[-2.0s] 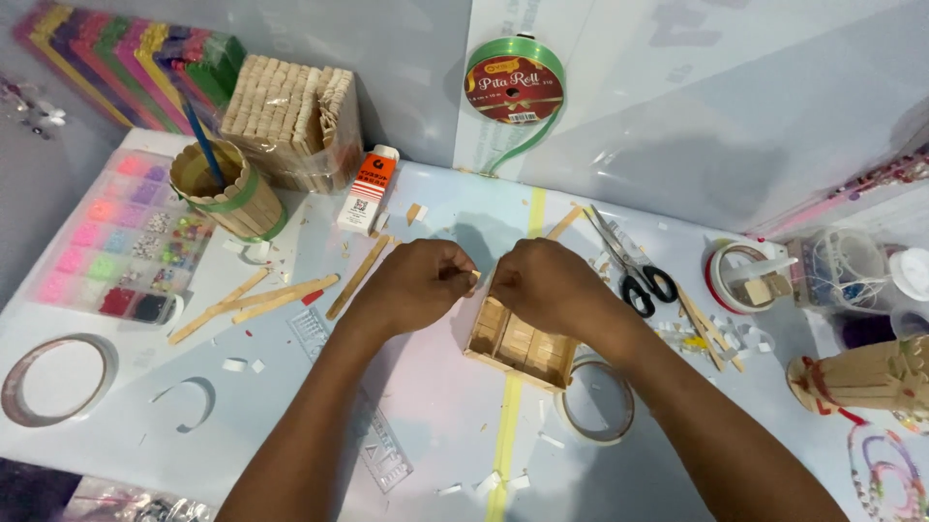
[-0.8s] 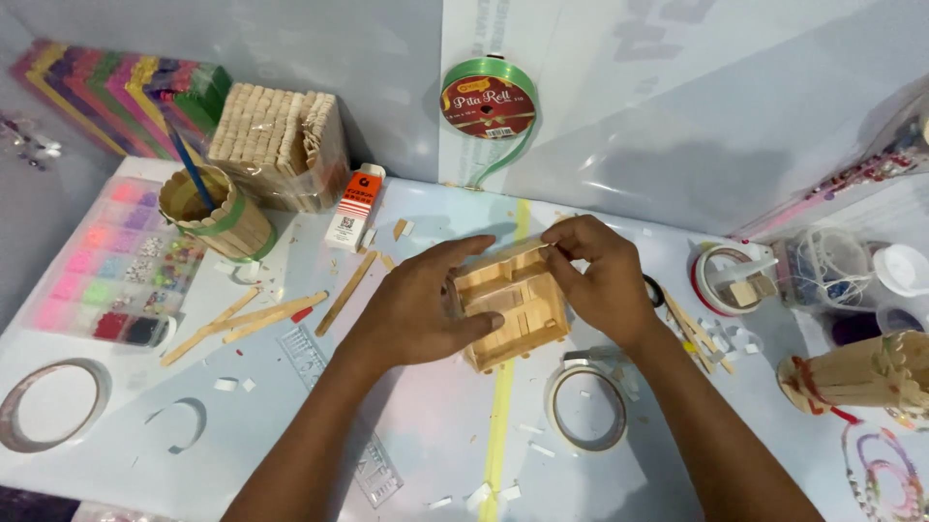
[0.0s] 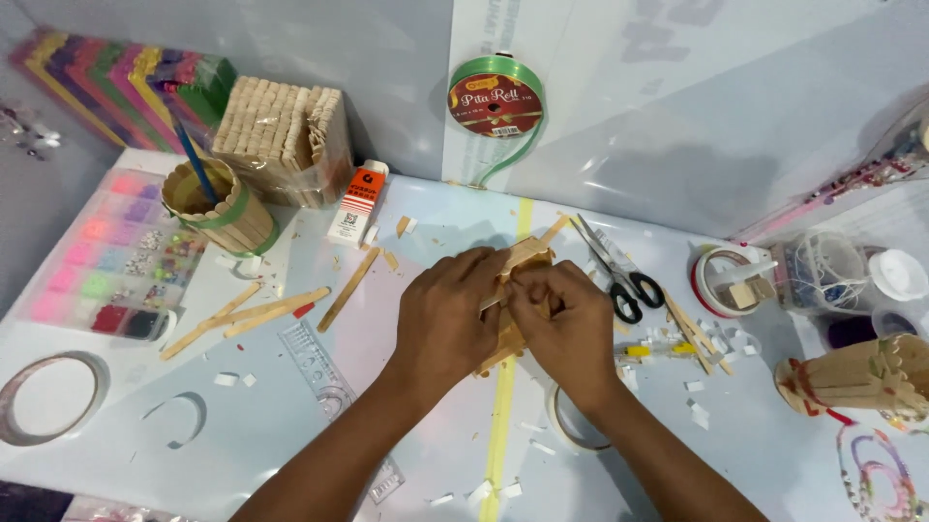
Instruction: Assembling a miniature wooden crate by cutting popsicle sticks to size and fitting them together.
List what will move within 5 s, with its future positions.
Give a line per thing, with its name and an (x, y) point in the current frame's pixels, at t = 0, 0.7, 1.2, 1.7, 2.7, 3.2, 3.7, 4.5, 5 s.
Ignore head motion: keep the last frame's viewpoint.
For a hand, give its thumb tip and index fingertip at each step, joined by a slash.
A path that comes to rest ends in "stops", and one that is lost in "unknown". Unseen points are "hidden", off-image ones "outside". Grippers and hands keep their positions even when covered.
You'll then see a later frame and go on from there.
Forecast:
left hand: (491, 297)/(504, 258) (486, 297)/(500, 256) (486, 298)/(496, 257) (487, 299)/(496, 254) (483, 302)/(489, 253) (485, 300)/(490, 254) (476, 299)/(482, 251) stops

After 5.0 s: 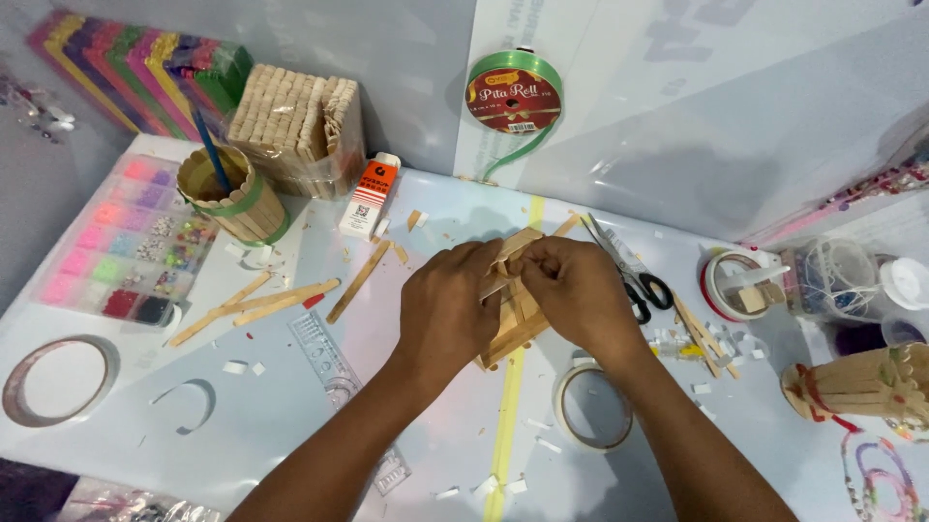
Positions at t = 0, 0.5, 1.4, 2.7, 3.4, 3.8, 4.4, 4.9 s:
miniature wooden crate: (512, 302) (514, 303) (511, 301) (439, 220) (446, 223) (480, 248) (503, 275) (498, 278)
small cut wood piece: hidden hidden hidden (461, 295) (462, 296) (519, 327) (521, 257) (503, 251)
left hand: (492, 290)/(495, 245) (489, 296)/(495, 245) (490, 291)/(487, 230) (404, 207)/(383, 159) (421, 207)/(405, 166) (451, 232)/(449, 190) (488, 265)/(488, 220) (488, 268)/(486, 223)
right hand: (530, 267)/(523, 270) (551, 266)/(530, 227) (525, 289)/(514, 264) (558, 226)/(553, 218) (470, 306)/(472, 306) (533, 329)/(528, 324) (523, 259)/(522, 253) (512, 256)/(510, 251)

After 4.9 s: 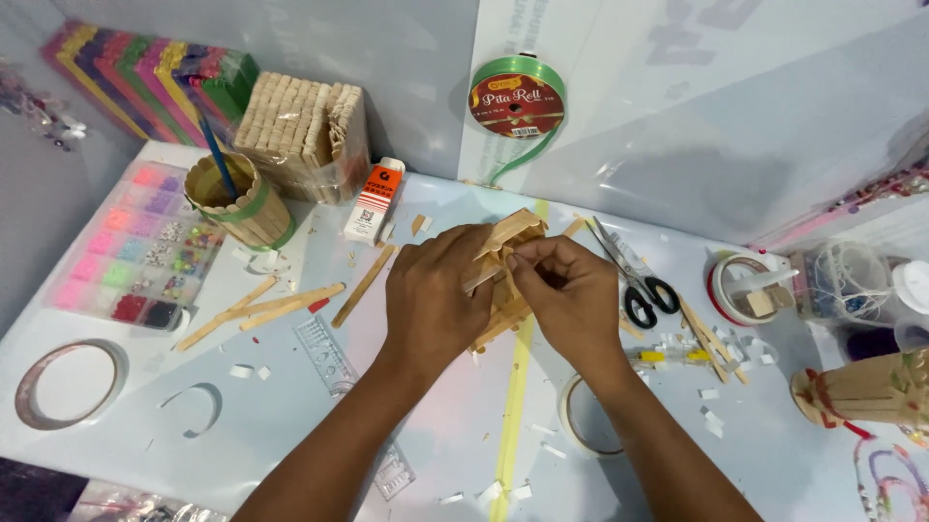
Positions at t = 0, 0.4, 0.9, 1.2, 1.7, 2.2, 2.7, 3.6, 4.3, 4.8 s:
miniature wooden crate: (501, 283) (502, 282) (503, 284) (503, 287) (513, 307) (514, 325) (517, 310) (519, 306) (519, 306) (498, 323)
left hand: (491, 273)/(489, 228) (495, 273)/(490, 229) (493, 276)/(493, 232) (494, 278)/(492, 230) (493, 287)/(502, 243) (507, 303)/(525, 258) (509, 303)/(520, 233) (511, 274)/(507, 272) (505, 270)/(508, 266) (454, 224)/(466, 222)
right hand: (515, 261)/(513, 256) (513, 261)/(512, 262) (509, 261)/(510, 262) (527, 252)/(520, 256) (552, 265)/(568, 205) (549, 307)/(539, 254) (547, 293)/(547, 249) (537, 298)/(543, 261) (535, 300)/(541, 263) (531, 308)/(529, 265)

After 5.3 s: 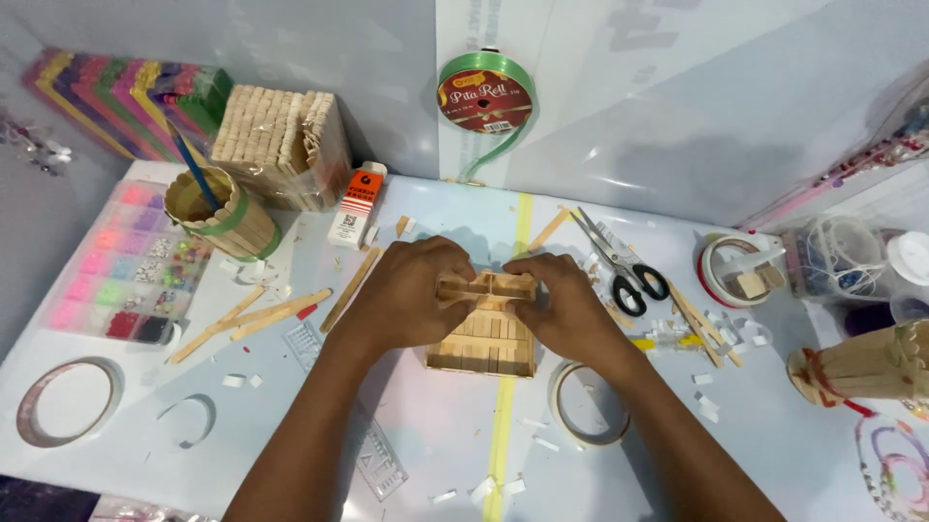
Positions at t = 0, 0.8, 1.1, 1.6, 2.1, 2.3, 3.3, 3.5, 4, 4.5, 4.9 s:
miniature wooden crate: (483, 323) (493, 324) (493, 324) (471, 294) (393, 200) (384, 199) (509, 335) (507, 342) (506, 345) (497, 298) (495, 298)
cut popsicle stick: (547, 231) (547, 231) (547, 231) (547, 231) (547, 231) (547, 231) (563, 251) (553, 258) (532, 259) (541, 250) (518, 243)
left hand: (462, 302)/(472, 278) (470, 311)/(490, 285) (467, 311)/(490, 283) (438, 275)/(446, 230) (347, 190)/(264, 136) (345, 191)/(256, 134) (473, 326)/(477, 274) (480, 339)/(479, 273) (461, 313)/(474, 277) (454, 319)/(445, 243) (435, 250)/(451, 227)
right hand: (517, 306)/(504, 268) (519, 301)/(503, 267) (517, 302)/(503, 268) (591, 250)/(591, 225) (581, 272)/(570, 263) (568, 253)/(555, 233) (562, 248)/(553, 238) (548, 261)/(550, 246) (545, 257)/(537, 240) (560, 241)/(550, 234) (521, 243)/(507, 234)

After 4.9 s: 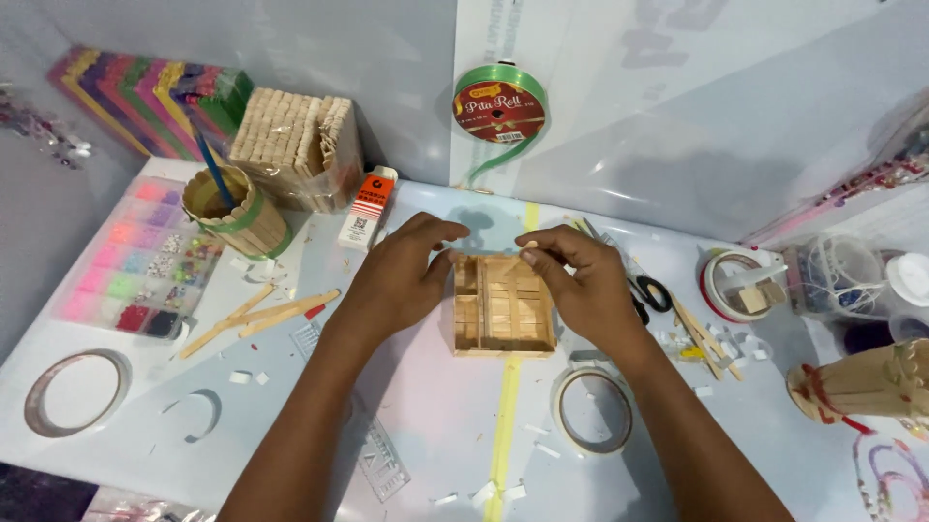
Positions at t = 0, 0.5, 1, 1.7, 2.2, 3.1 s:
cut popsicle stick: (528, 249) (468, 275) (471, 298) hidden hidden hidden
left hand: (446, 254)/(461, 232) (454, 272)/(480, 262) (449, 296)/(466, 292) (460, 315)/(481, 263) (467, 316)/(486, 267) (468, 318)/(486, 271)
right hand: (529, 250)/(517, 240) (479, 261)/(463, 257) (482, 286)/(467, 290) (483, 297)/(469, 301) (485, 299)/(472, 305) (484, 300)/(476, 308)

